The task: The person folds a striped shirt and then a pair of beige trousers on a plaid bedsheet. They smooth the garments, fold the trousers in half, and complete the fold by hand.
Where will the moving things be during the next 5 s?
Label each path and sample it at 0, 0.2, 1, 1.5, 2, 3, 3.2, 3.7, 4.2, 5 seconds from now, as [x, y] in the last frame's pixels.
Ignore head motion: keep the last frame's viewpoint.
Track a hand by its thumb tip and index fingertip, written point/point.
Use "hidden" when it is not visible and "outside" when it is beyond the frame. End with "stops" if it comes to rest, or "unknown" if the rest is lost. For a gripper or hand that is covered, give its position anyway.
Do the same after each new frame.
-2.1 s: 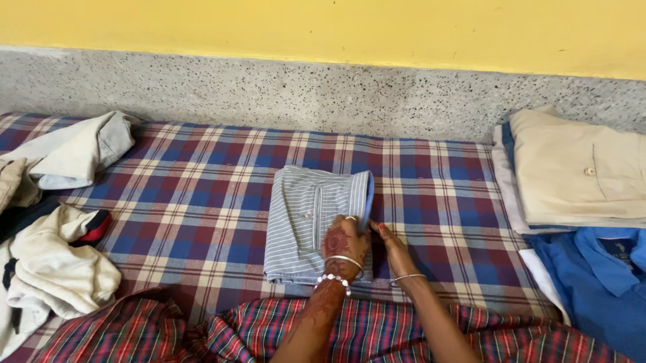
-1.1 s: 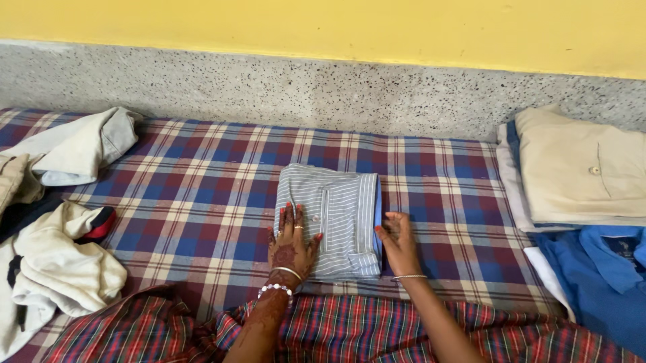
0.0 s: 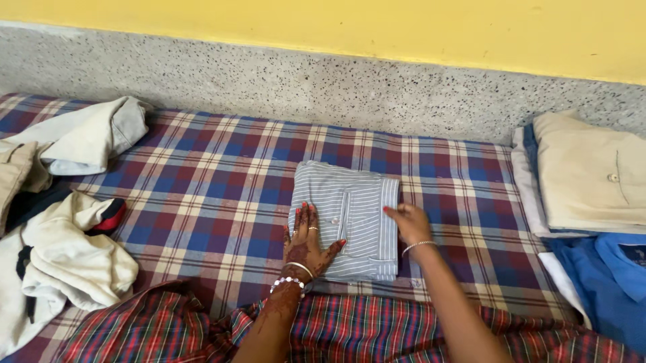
left hand: [347, 240]/[310, 206] [347, 242]/[308, 208] [336, 234]/[319, 206] [344, 238]/[310, 204] [320, 234]/[299, 210] [343, 214]/[349, 194] [345, 192]/[339, 171] [316, 180]/[300, 164] [309, 214]/[294, 193] [307, 249]/[300, 226]
right hand: [385, 211]/[392, 219] [376, 206]/[377, 202] [378, 235]/[382, 237] [382, 236]/[380, 232] [382, 237]/[379, 234] [365, 195]/[385, 178] [366, 200]/[384, 182] [365, 201]/[383, 184] [359, 205]/[384, 184] [378, 248]/[393, 238]

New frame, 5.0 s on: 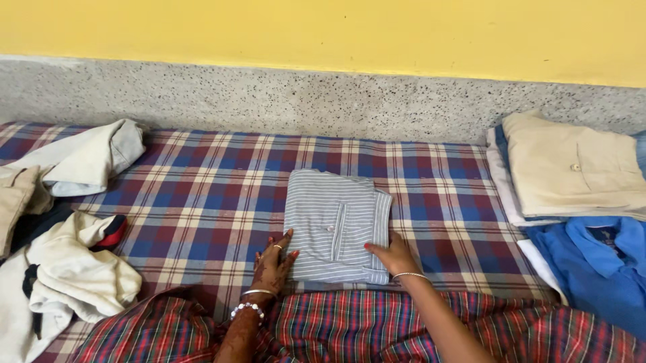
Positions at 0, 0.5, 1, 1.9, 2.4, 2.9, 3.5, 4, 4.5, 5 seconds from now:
folded grey striped garment: [336, 227] [340, 223] [340, 199] [448, 56] [533, 54] [597, 90] outside [608, 171] stops
left hand: [299, 250]/[291, 230] [297, 237]/[291, 220] [282, 207]/[288, 190] [339, 111]/[334, 43] [428, 108]/[422, 38] [516, 132]/[515, 73] [617, 167]/[547, 135] [520, 124]/[475, 97] [455, 93]/[428, 56] [428, 87]/[394, 37]
right hand: [365, 245]/[379, 236] [378, 234]/[378, 227] [395, 211]/[390, 199] [505, 121]/[497, 73] [576, 118]/[561, 74] [645, 145]/[632, 113] outside outside [594, 149]/[570, 142] [578, 149]/[552, 139]

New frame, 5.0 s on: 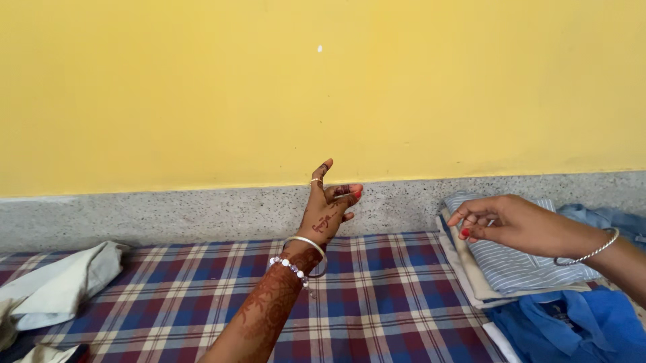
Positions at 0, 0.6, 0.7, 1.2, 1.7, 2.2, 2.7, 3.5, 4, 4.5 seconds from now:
beige trousers: [6, 323] [6, 323] [6, 323] [6, 323] [6, 323] [6, 323] [6, 323] outside [13, 303] [126, 274]
left hand: [354, 195]/[329, 162] [262, 177]/[230, 129] [240, 178]/[204, 125] [58, 186]/[16, 143] outside outside [23, 360]/[23, 350] [18, 261]/[25, 251] [67, 217]/[72, 204] [169, 141]/[125, 84]
right hand: [461, 231]/[449, 223] [375, 203]/[364, 168] [348, 190]/[328, 144] [199, 179]/[198, 116] [113, 263]/[119, 208] [55, 331]/[53, 277] [51, 336]/[21, 295] [86, 293]/[102, 216] [179, 196]/[171, 173] [260, 112]/[262, 74]

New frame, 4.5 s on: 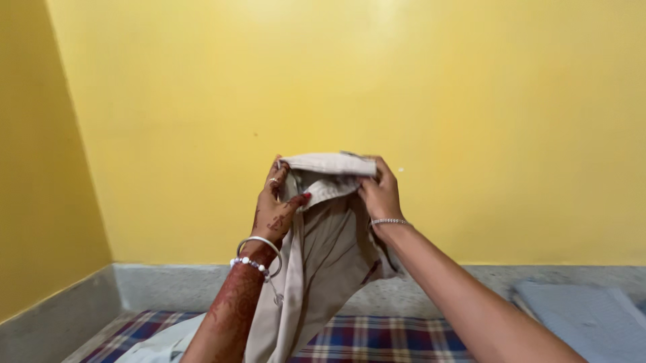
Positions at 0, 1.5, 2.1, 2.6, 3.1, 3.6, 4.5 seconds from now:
beige trousers: [318, 247] [410, 233] [425, 183] [442, 235] [436, 258] [411, 292] [429, 292]
left hand: [309, 197]/[289, 165] [376, 158]/[358, 129] [325, 140]/[314, 128] [349, 171]/[345, 173] [343, 193]/[346, 204] [330, 199]/[322, 213] [343, 223]/[339, 230]
right hand: [362, 180]/[364, 156] [479, 244]/[472, 246] [510, 147]/[513, 107] [533, 175]/[528, 175] [531, 205]/[528, 210] [486, 212]/[475, 207] [490, 255]/[491, 233]

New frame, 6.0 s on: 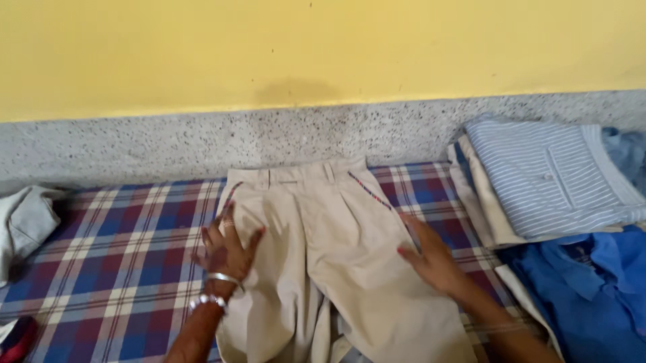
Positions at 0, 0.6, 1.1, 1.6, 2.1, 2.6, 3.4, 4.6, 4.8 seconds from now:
beige trousers: [318, 257] [310, 264] [312, 265] [312, 266] [302, 275] [302, 276] [316, 299] [324, 287] [326, 282]
left hand: [264, 231]/[230, 206] [312, 343]/[288, 270] [286, 339]/[299, 274] [301, 323]/[299, 295] [323, 354]/[321, 342] [310, 321]/[298, 318] [322, 324]/[314, 313] [252, 299]/[238, 277] [250, 305]/[237, 280]
right hand: [401, 249]/[406, 216] [399, 286]/[418, 268] [395, 292]/[395, 275] [409, 326]/[406, 268] [440, 233]/[419, 240] [406, 268]/[408, 260] [405, 316]/[420, 270] [402, 281]/[404, 263] [401, 270]/[406, 246]

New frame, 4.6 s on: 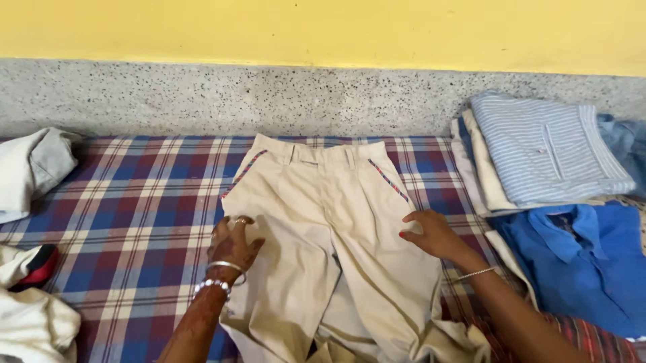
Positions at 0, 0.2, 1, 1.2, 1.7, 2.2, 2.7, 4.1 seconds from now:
beige trousers: [331, 237] [333, 233] [331, 234] [335, 232] [331, 228] [331, 229] [328, 228] [328, 223]
left hand: [265, 242]/[252, 222] [262, 248]/[250, 225] [253, 292]/[244, 237] [278, 267]/[245, 229] [333, 283]/[301, 248] [328, 301]/[321, 294] [342, 276]/[332, 264] [353, 237]/[344, 209]
right hand: [404, 236]/[407, 221] [403, 227]/[410, 207] [423, 253]/[434, 212] [416, 253]/[433, 204] [343, 273]/[364, 257] [365, 281]/[356, 264] [361, 253]/[368, 254] [418, 213]/[406, 194]

